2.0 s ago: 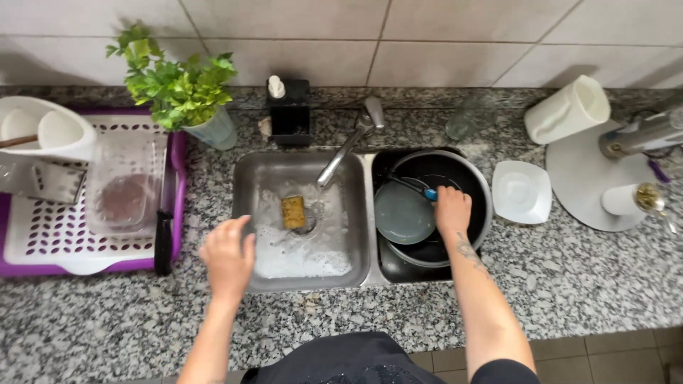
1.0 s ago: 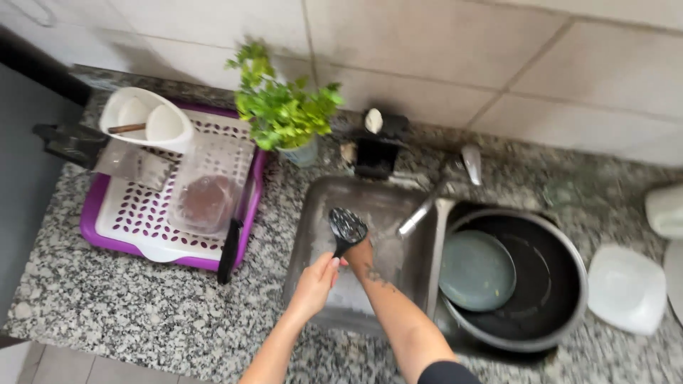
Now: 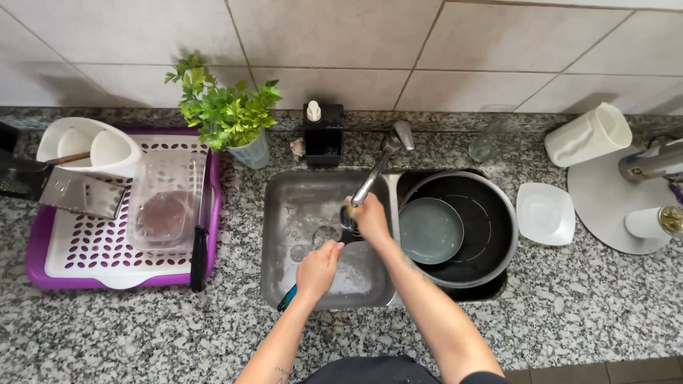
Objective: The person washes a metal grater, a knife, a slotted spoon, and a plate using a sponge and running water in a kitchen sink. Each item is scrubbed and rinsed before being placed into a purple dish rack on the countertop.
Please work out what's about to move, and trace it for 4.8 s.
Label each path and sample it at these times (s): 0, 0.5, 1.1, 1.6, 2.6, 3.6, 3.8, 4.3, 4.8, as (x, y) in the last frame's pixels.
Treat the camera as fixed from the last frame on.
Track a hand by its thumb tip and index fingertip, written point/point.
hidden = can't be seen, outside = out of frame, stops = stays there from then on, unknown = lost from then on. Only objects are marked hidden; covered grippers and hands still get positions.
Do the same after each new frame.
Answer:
black slotted spoon with blue handle: (344, 237) (335, 232) (354, 229) (347, 228) (355, 218) (352, 217) (363, 223) (363, 229) (346, 222)
yellow sponge: (350, 210) (346, 227) (376, 230) hidden hidden hidden (384, 232) hidden hidden
left hand: (339, 243)/(336, 262) (333, 238)/(330, 258) (343, 237)/(339, 259) (339, 241)/(337, 259) (362, 223)/(356, 205) (352, 213)/(348, 200) (359, 221)/(357, 210) (358, 214)/(348, 205) (336, 215)/(342, 220)
right hand: (349, 199)/(352, 202) (345, 209)/(346, 213) (394, 206)/(363, 208) (363, 200)/(359, 210) (371, 196)/(370, 193) (375, 210)/(368, 206) (393, 233)/(391, 227) (357, 199)/(360, 201) (335, 206)/(349, 206)

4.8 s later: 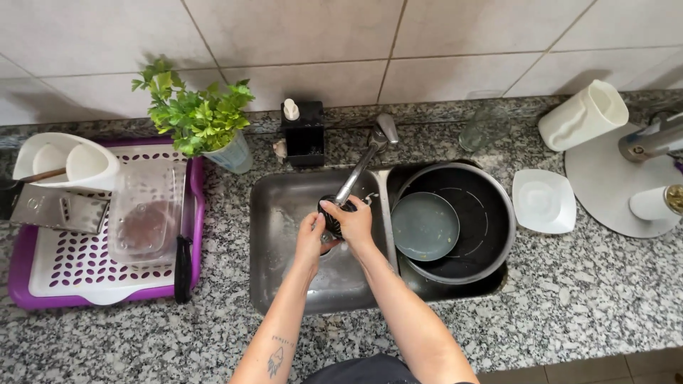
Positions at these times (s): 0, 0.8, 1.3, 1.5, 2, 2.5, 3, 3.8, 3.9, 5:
black slotted spoon with blue handle: (332, 221) (343, 217) (381, 209) (388, 195) (388, 198) (382, 205) (387, 204) (377, 210) (373, 210) (383, 206)
yellow sponge: hidden (305, 218) (329, 199) (340, 210) (335, 191) (334, 213) (332, 194) (325, 215) (323, 220) (337, 207)
left hand: (321, 213)/(329, 218) (300, 199)/(297, 186) (311, 202)/(320, 189) (324, 187)/(339, 177) (314, 179)/(343, 174) (309, 186)/(343, 181) (307, 183)/(343, 177) (294, 193)/(336, 185) (290, 190)/(334, 183) (316, 190)/(336, 185)
right hand: (318, 205)/(333, 203) (303, 221)/(300, 209) (329, 211)/(329, 197) (348, 214)/(348, 210) (348, 197)/(348, 192) (337, 220)/(335, 214) (329, 226)/(327, 221) (331, 222)/(326, 217) (329, 225)/(323, 220) (340, 212)/(341, 210)

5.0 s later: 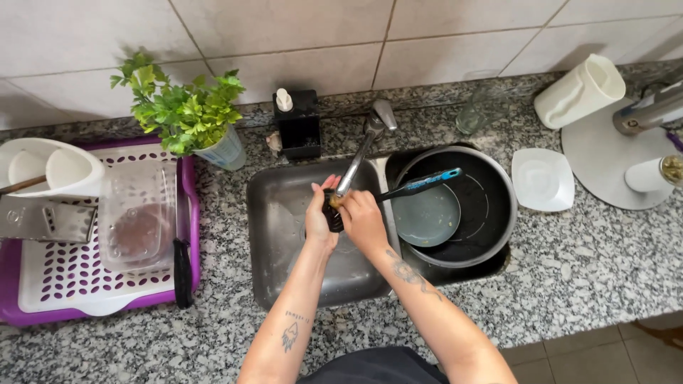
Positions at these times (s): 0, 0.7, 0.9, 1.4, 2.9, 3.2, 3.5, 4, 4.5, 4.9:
black slotted spoon with blue handle: (382, 196) (376, 194) (383, 193) (390, 205) (335, 216) (337, 220) (340, 218) (336, 219) (339, 225) (337, 225)
yellow sponge: (335, 201) (337, 219) (348, 203) (346, 203) (332, 192) (334, 199) (337, 195) (343, 210) (346, 199) (342, 209)
left hand: (313, 184)/(332, 177) (314, 184)/(329, 176) (317, 181)/(333, 174) (334, 191)/(342, 185) (317, 187)/(331, 177) (316, 186)/(334, 179) (313, 186)/(336, 179) (307, 187)/(327, 181) (314, 193)/(333, 188) (315, 191)/(335, 187)
right hand: (339, 205)/(340, 203) (348, 221)/(342, 220) (356, 213)/(351, 209) (346, 208)/(348, 206) (335, 196)/(338, 195) (336, 204)/(340, 197) (341, 195)/(343, 194) (344, 216)/(335, 215) (348, 207)/(337, 208) (349, 215)/(336, 219)

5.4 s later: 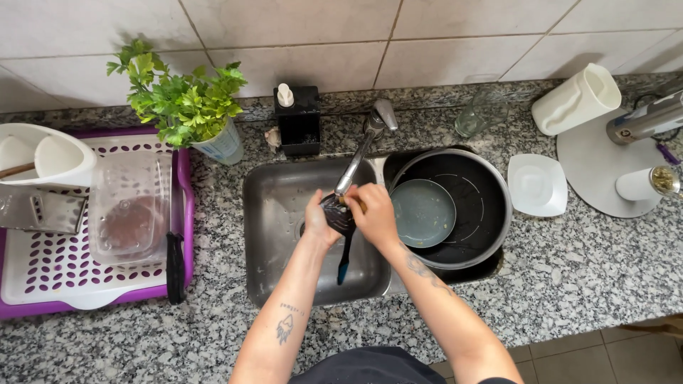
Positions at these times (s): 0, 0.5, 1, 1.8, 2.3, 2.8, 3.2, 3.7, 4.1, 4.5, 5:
black slotted spoon with blue handle: (344, 225) (348, 258) (337, 209) (326, 223) (316, 220) (350, 218) (335, 223) (312, 225) (310, 227) (298, 230) (321, 225)
yellow sponge: (344, 199) (326, 199) (334, 218) (330, 199) (328, 185) (333, 154) (337, 124) (280, 118) (281, 125) (339, 212) (352, 187)
left hand: (323, 189)/(345, 187) (321, 189)/(331, 191) (312, 192)/(339, 184) (294, 186)/(317, 184) (282, 183)/(304, 181) (344, 186)/(352, 181) (333, 204)/(338, 185) (306, 208)/(313, 188) (299, 209)/(307, 188) (284, 209)/(290, 192) (309, 197)/(320, 186)
right hand: (345, 199)/(347, 198) (326, 204)/(327, 207) (333, 225)/(332, 227) (331, 193)/(336, 190) (323, 183)/(326, 176) (361, 171)/(354, 182) (338, 122)/(337, 107) (296, 109)/(275, 89) (291, 115)/(281, 86) (340, 206)/(336, 197) (353, 184)/(346, 183)

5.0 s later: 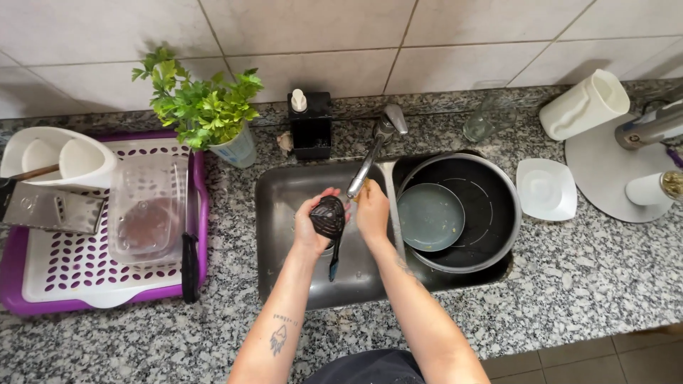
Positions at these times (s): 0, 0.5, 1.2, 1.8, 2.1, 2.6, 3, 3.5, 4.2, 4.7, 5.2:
black slotted spoon with blue handle: (332, 227) (356, 262) (343, 201) (331, 218) (330, 208) (324, 217) (364, 278) (345, 208) (341, 201) (321, 190) (309, 188)
yellow sponge: (363, 190) (329, 201) (342, 211) (351, 219) (339, 219) (349, 263) (342, 271) stops
left hand: (320, 199)/(331, 189) (313, 183)/(350, 179) (306, 187)/(347, 179) (328, 191)/(328, 179) (323, 182)/(319, 172) (312, 176)/(308, 178) (376, 203)/(380, 190) (351, 178)/(359, 178) (329, 178)/(333, 186) (298, 184)/(299, 176) (268, 184)/(272, 178)
right hand: (363, 187)/(357, 186) (336, 212)/(330, 203) (334, 216)/(326, 207) (355, 217)/(352, 209) (318, 218)/(327, 233) (333, 235)/(336, 221) (349, 221)/(342, 224) (338, 214)/(332, 231) (346, 197)/(346, 222) (334, 176)/(333, 202) (337, 183)/(336, 201)

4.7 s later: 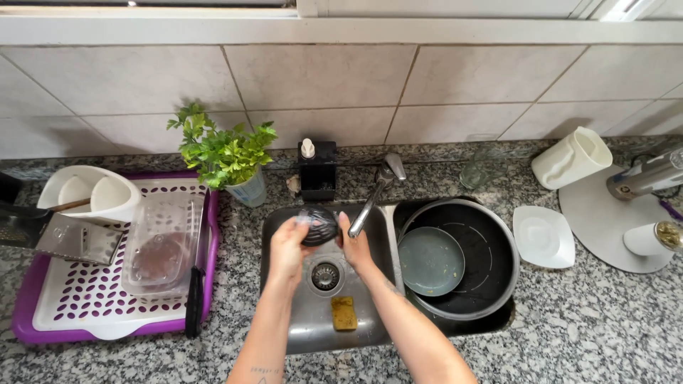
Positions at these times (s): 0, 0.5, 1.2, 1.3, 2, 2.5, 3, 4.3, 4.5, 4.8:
black slotted spoon with blue handle: (326, 229) (313, 229) (340, 236) (357, 241) (350, 256) (382, 262) (290, 246) (96, 151) (96, 151) hidden
yellow sponge: (344, 313) (344, 313) (344, 313) (344, 313) (344, 313) (344, 313) (344, 313) (339, 314) (338, 327) hidden
left hand: (305, 223)/(305, 216) (277, 222)/(281, 216) (314, 215)/(319, 207) (347, 225)/(340, 207) (326, 233)/(348, 241) (341, 237)/(343, 235) (267, 229)/(273, 209) (106, 192)/(73, 216) (128, 233)/(112, 199) (272, 301)/(265, 276)
right hand: (339, 216)/(336, 242) (341, 224)/(340, 241) (359, 253)/(359, 263) (370, 256)/(369, 265) (372, 271)/(375, 267) (403, 270)/(397, 256) (319, 252)/(321, 241) (326, 342)/(337, 324) (338, 325)/(336, 314) (457, 264)/(476, 280)

